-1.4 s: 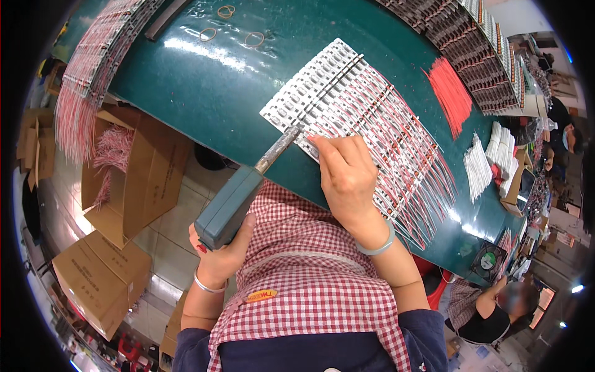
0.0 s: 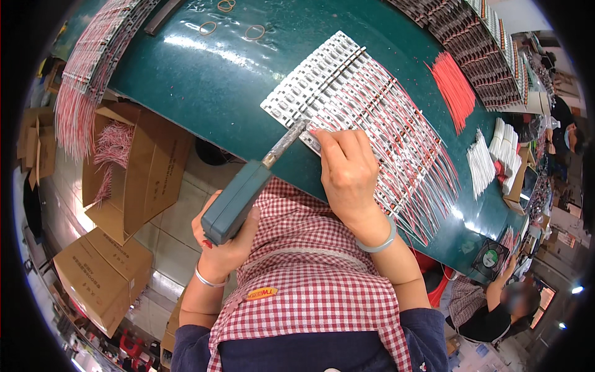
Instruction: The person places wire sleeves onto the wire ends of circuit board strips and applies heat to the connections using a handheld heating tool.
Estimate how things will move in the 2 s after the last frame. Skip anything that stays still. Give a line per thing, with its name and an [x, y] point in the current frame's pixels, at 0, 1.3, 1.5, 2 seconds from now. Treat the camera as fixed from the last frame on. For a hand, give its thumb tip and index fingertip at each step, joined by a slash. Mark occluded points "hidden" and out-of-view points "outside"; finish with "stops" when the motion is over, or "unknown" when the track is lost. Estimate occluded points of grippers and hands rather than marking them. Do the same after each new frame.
teal handheld heating tool with metal tip: [244, 190] [243, 198] [241, 197] [223, 196]
left hand: [254, 211]/[247, 198] [250, 219]/[243, 207] [249, 219]/[242, 207] [239, 218]/[226, 198]

